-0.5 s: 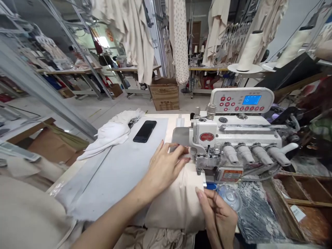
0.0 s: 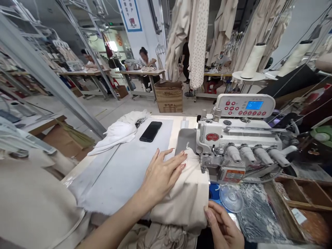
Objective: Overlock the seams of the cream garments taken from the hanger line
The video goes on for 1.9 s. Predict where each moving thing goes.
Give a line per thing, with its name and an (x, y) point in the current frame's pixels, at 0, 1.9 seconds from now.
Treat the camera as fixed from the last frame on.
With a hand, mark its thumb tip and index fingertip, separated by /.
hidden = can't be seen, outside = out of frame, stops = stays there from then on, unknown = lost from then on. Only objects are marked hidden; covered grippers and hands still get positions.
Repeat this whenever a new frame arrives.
left hand: (181, 164)/(187, 156) (184, 181)/(196, 173)
right hand: (207, 208)/(205, 202) (194, 192)/(187, 190)

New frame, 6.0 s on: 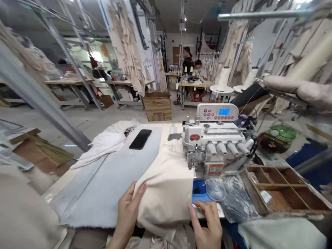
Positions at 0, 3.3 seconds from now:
left hand: (148, 184)/(148, 183) (130, 197)/(138, 189)
right hand: (193, 207)/(193, 207) (185, 195)/(183, 211)

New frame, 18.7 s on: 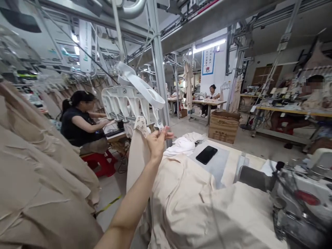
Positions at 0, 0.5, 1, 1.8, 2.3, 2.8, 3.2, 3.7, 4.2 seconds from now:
cream garment: (202, 207) (202, 207) (202, 207) (202, 207) (202, 207) (206, 203) (211, 206) (203, 202) hidden
small white label: (160, 129) (181, 182) outside outside outside outside outside (250, 224) (250, 204)

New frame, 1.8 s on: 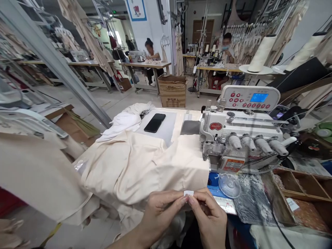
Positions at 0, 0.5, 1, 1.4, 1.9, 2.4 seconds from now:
cream garment: (143, 169) (143, 169) (149, 162) (150, 163) (148, 162) hidden
small white label: (189, 194) (187, 198) (198, 170) (198, 169) (198, 155) (198, 143)
left hand: (187, 198)/(193, 202) (195, 191)/(188, 196) (200, 155)/(198, 161) (199, 160)/(204, 159) (196, 144)/(199, 147) unknown
right hand: (189, 195)/(189, 200) (201, 194)/(199, 203) (220, 173)/(212, 165) (219, 176)/(208, 166) (216, 177)/(214, 171) unknown

